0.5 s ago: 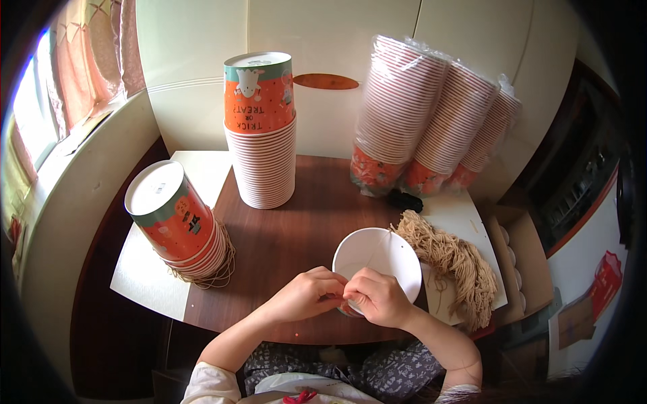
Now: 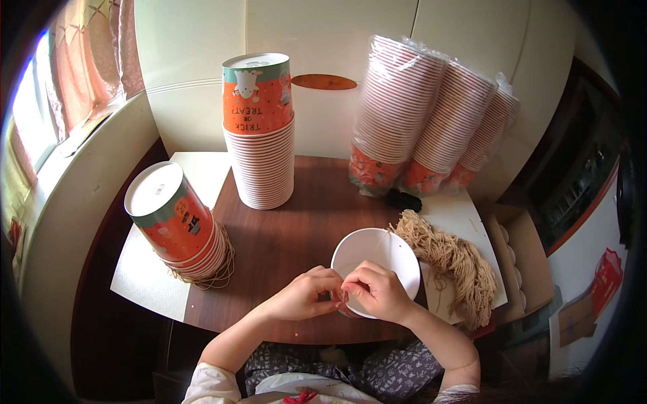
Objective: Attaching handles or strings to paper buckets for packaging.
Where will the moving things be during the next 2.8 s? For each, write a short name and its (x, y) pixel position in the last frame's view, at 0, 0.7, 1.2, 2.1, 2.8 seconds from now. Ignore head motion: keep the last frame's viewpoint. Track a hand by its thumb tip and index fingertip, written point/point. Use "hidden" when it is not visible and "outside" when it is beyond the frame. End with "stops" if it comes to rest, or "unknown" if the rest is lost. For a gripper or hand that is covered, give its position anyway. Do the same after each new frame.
open paper bucket with white inside: (376, 269) (374, 266) (352, 263) (340, 264) (409, 278)
single twine string: (344, 297) (339, 295) (374, 266) (401, 275) (438, 229)
left hand: (339, 303)/(342, 298) (339, 303)/(342, 294) (316, 273)/(311, 268) (306, 232)/(310, 229) (409, 242)/(411, 241)
right hand: (346, 285)/(349, 285) (342, 289)/(346, 288) (424, 267)/(424, 262) (444, 284)/(444, 279) (447, 239)/(436, 230)

